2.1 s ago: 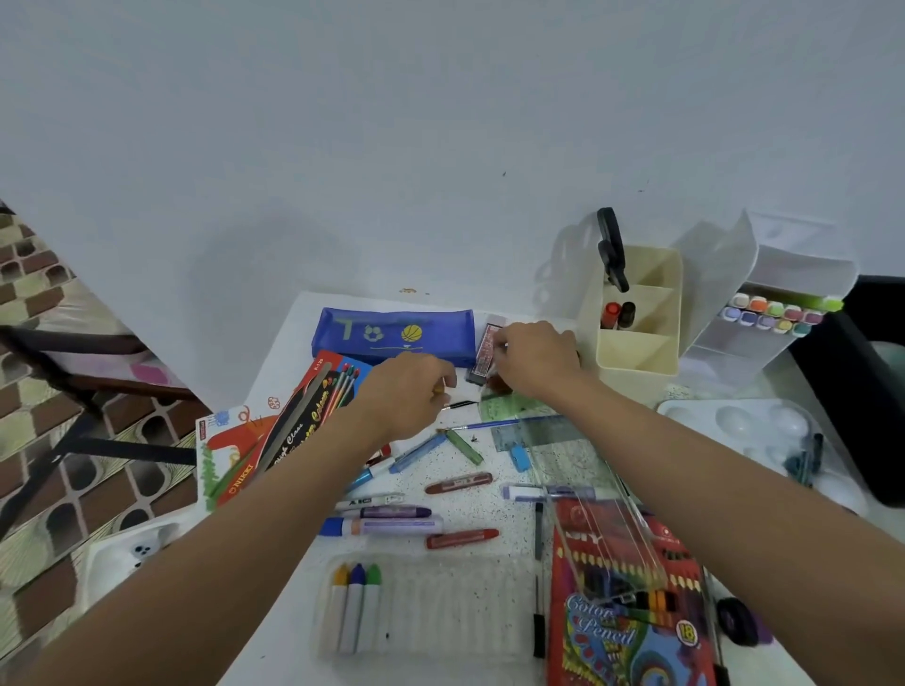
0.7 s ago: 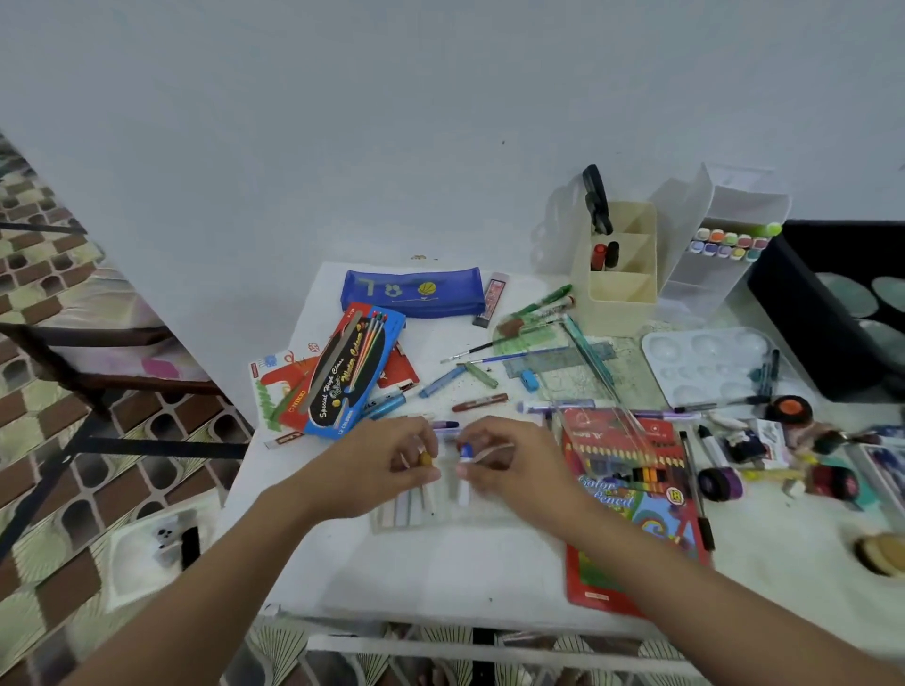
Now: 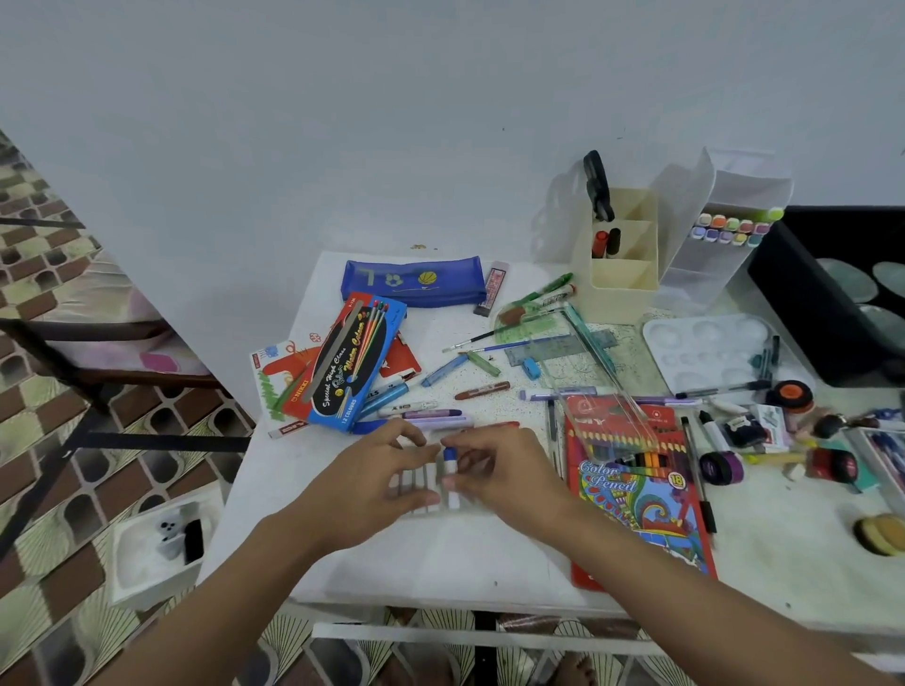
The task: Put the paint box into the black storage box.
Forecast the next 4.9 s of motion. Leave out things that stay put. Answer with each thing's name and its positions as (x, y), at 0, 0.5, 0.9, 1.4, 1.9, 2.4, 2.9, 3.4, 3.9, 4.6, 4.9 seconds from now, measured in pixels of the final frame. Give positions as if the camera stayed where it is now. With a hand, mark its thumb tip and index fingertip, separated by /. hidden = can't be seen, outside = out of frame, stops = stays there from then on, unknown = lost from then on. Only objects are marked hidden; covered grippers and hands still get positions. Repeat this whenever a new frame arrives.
white oil pastel: (413, 407) (413, 407) (413, 407) (413, 407) (413, 407) (451, 389) (495, 368) (545, 344) (824, 393) outside outside
brown oil pastel: (482, 390) (482, 390) (482, 390) (482, 390) (482, 390) (482, 390) (476, 390) (605, 347) (870, 381) outside outside
left hand: (443, 493)/(453, 452) (440, 494)/(442, 461) (440, 495)/(442, 450) (437, 489)/(441, 454) (429, 462)/(438, 439) (420, 399)/(435, 383) (435, 400)/(439, 396) (545, 344)/(556, 344) (829, 397)/(826, 400) outside outside
right hand: (442, 479)/(436, 445) (431, 485)/(428, 457) (439, 486)/(440, 472) (436, 481)/(449, 470) (443, 478)/(444, 455) (498, 392)/(485, 377) (490, 393)/(488, 387) (602, 363)/(602, 328) (862, 392)/(862, 364) outside outside

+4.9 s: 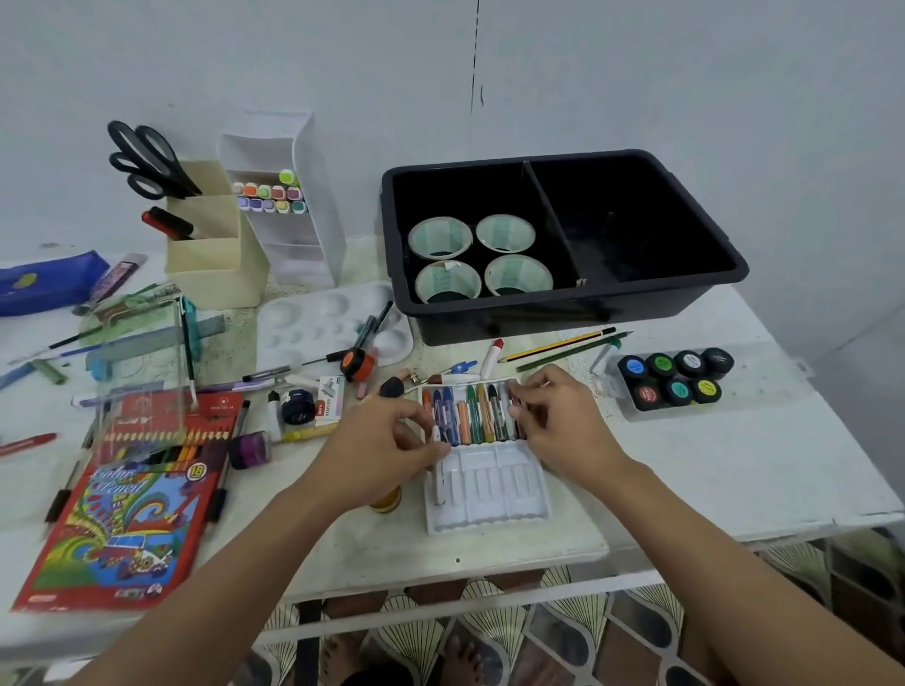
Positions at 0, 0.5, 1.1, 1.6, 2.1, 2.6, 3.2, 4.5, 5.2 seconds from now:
purple paint jar: (249, 450) (249, 450) (249, 450) (249, 450) (249, 450) (240, 433) (379, 359) (590, 373) (647, 390)
dark blue paint jar: (298, 406) (298, 406) (298, 406) (298, 406) (298, 406) (299, 411) (434, 325) (696, 347) (672, 369)
left hand: (450, 442)/(437, 433) (450, 471)/(441, 449) (453, 500)/(442, 470) (449, 487)/(443, 466) (277, 422)/(267, 395) (260, 444)/(264, 413) (399, 371)/(405, 335) (610, 387)/(603, 359) (663, 407)/(660, 384)
right hand: (514, 405)/(509, 377) (517, 404)/(512, 376) (503, 399)/(508, 374) (501, 409)/(489, 394) (376, 406)/(360, 392) (296, 417)/(273, 399) (439, 318)/(420, 301) (682, 347)/(685, 338) (671, 382)/(660, 358)

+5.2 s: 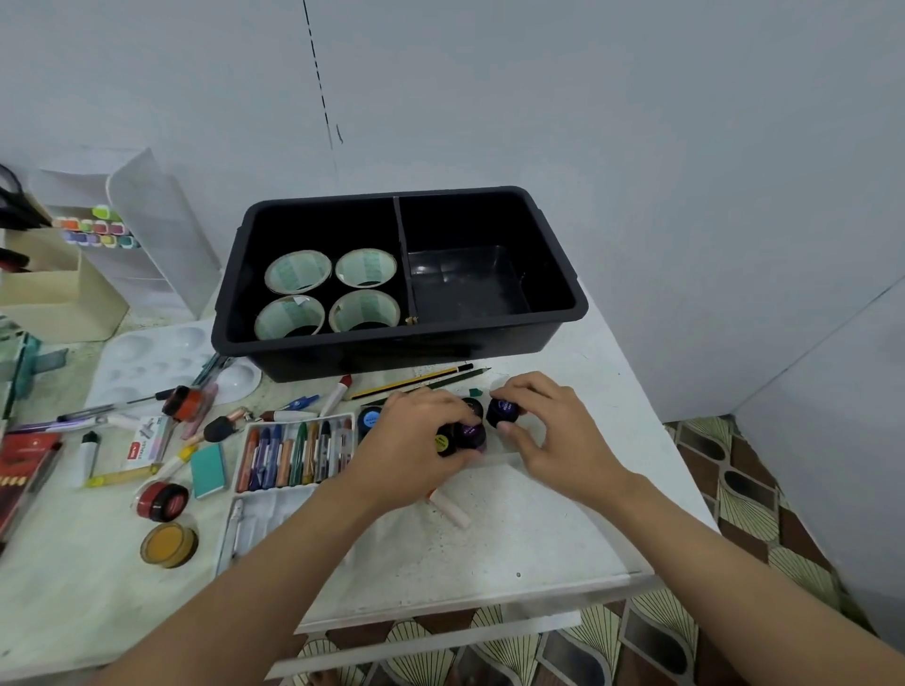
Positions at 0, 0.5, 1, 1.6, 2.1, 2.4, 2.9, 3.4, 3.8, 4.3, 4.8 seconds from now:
dark blue paint jar: (503, 410) (503, 437) stops
red paint jar: (163, 501) (163, 501) (163, 501) (163, 501) (163, 501) (163, 501) (161, 500) (160, 500) (153, 482) (278, 403) (479, 392)
ochre yellow paint jar: (168, 545) (168, 545) (168, 545) (168, 545) (168, 545) (168, 545) (169, 542) (169, 539) (196, 519) (371, 387) (521, 386)
left hand: (482, 451)/(484, 426) (477, 445)/(484, 434) (480, 450)/(477, 436) (493, 448)/(465, 443) (482, 446)/(463, 442) (479, 444)/(477, 432) (293, 414)/(285, 439) (140, 515)/(163, 482) (139, 502)/(163, 463) (277, 413)/(287, 388) (488, 406)/(488, 379)
right hand: (500, 424)/(490, 398) (501, 446)/(496, 440) (500, 447)/(502, 441) (497, 446)/(496, 441) (491, 447)/(496, 434) (497, 445)/(502, 435) (363, 405)/(367, 402) (110, 556)/(185, 521) (123, 547)/(162, 525) (352, 379)/(323, 375) (514, 391)/(527, 384)

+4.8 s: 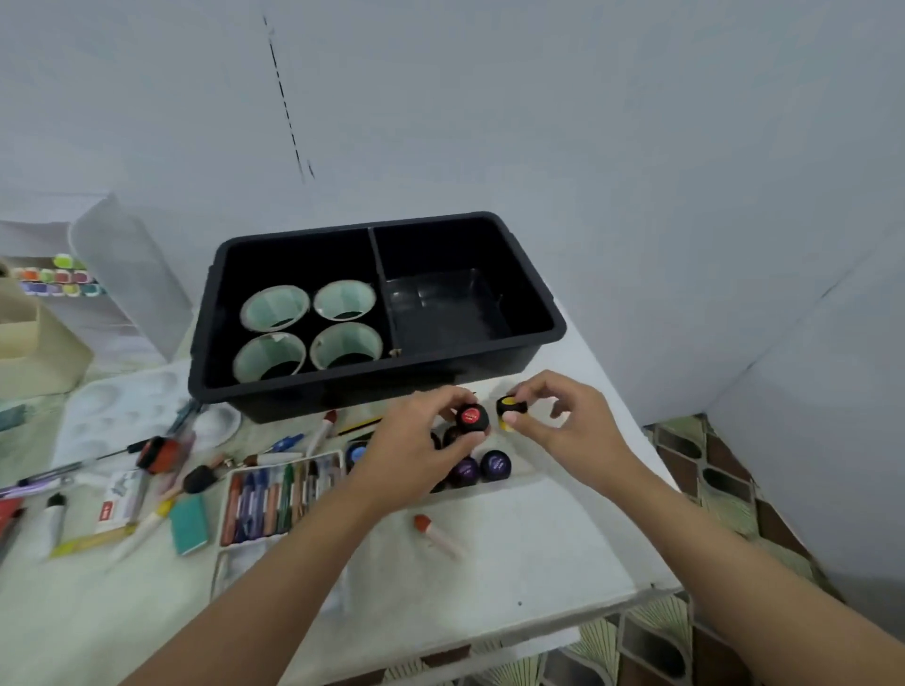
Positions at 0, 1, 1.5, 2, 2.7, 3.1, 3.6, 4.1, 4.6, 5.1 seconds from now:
red paint jar: (471, 419) (486, 430) stops
ochre yellow paint jar: (511, 409) (518, 427) stops
orange paint jar: (158, 454) (158, 454) (158, 454) (170, 453) (189, 451) (419, 440) (532, 440) (533, 456) hidden hidden
left hand: (482, 433)/(479, 405) (495, 438)/(501, 430) (463, 443)/(470, 421) (219, 430)/(217, 443) (216, 437)/(223, 446) (443, 453)/(425, 427) (555, 460)/(546, 427) (543, 466)/(541, 455) (459, 457)/(449, 409) (440, 472)/(426, 414)
right hand: (506, 416)/(518, 408) (517, 439)/(511, 429) (498, 460)/(507, 449) (369, 430)/(376, 432) (350, 425)/(352, 426) (499, 413)/(482, 408) (552, 419)/(520, 413) (531, 416)/(514, 414) (504, 422)/(494, 413) (463, 444)/(453, 415)

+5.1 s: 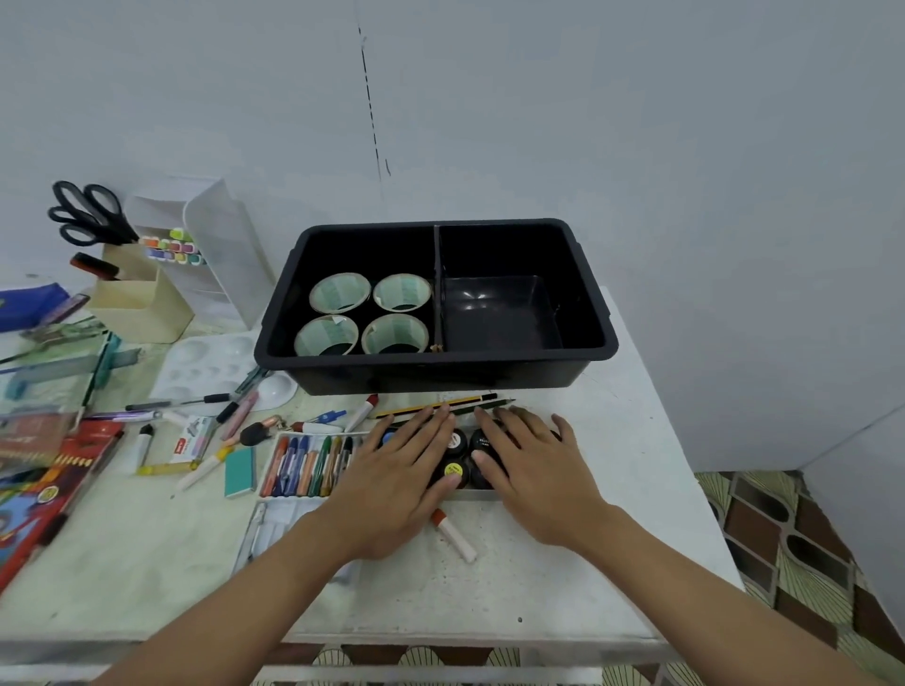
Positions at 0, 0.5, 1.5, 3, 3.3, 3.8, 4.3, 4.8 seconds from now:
clear plastic paint box lid: (42, 402) (42, 402) (42, 402) (128, 410) (290, 453) (445, 452) (463, 453) (468, 448)
left hand: (455, 469)/(452, 411) (425, 438)/(430, 417) outside (57, 378)/(86, 357) (158, 368)/(218, 431) (343, 441)/(332, 430) (390, 453)/(384, 419) (390, 441)/(373, 455)
right hand: (483, 447)/(482, 416) (445, 424)/(449, 406) outside (87, 449)/(109, 417) (275, 490)/(305, 457) (475, 429)/(509, 407) (496, 428)/(520, 421) (506, 423)/(515, 422)

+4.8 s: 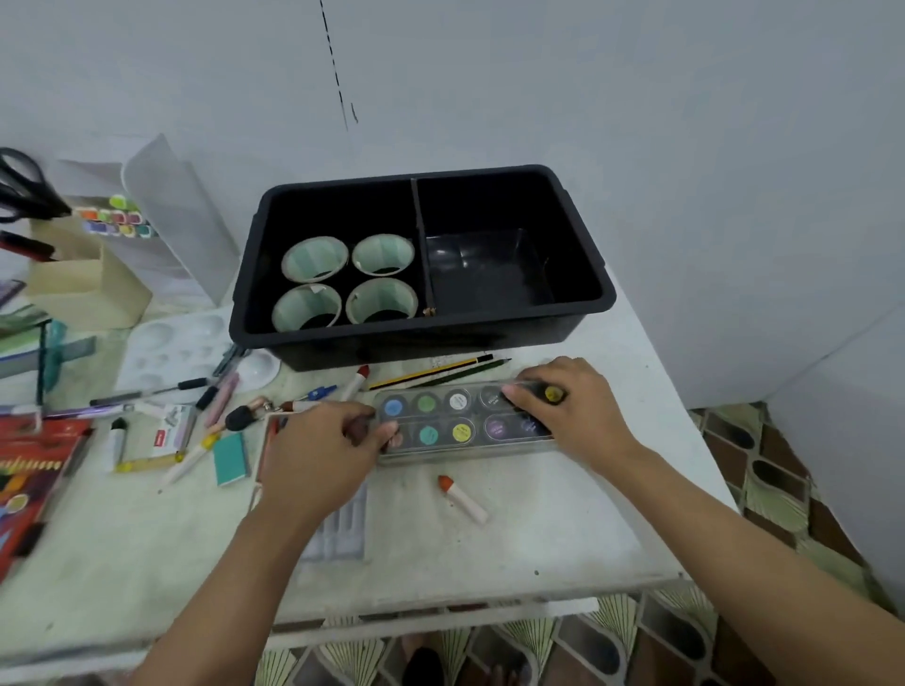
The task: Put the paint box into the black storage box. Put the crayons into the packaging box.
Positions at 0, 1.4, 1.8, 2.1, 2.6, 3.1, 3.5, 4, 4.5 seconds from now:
purple paint jar: (496, 429) (505, 423) (514, 414) (521, 326) hidden hidden hidden hidden hidden
dark blue paint jar: (529, 423) (537, 420) (548, 412) (562, 321) hidden hidden hidden hidden hidden
red paint jar: hidden (534, 392) (543, 382) (552, 289) hidden hidden hidden hidden hidden
ochre yellow paint jar: (553, 393) (561, 389) (571, 378) (583, 286) hidden hidden hidden hidden hidden
orange paint jar: hidden (574, 421) (587, 412) (610, 317) hidden hidden hidden hidden hidden
clear plastic paint box lid: (470, 414) (486, 410) (492, 401) (494, 318) (493, 214) (460, 270) stops
clear paint box with jars: (470, 423) (487, 417) (492, 407) (494, 326) (494, 218) (460, 274) stops
left hand: (390, 415)/(373, 431) (438, 452)/(420, 377) (437, 459)/(425, 375) (434, 389)/(418, 291) (508, 274)/(453, 225) (440, 266)/(434, 231) (444, 265)/(423, 221) (331, 278)/(341, 301) (262, 453)/(264, 450)
right hand: (508, 387)/(515, 383) (553, 455)/(556, 371) (566, 446)/(569, 364) (579, 354)/(591, 271) (523, 177)/(522, 167) (459, 237)/(460, 238) (451, 272)/(485, 241) (469, 288)/(458, 290) (438, 498)/(460, 457)

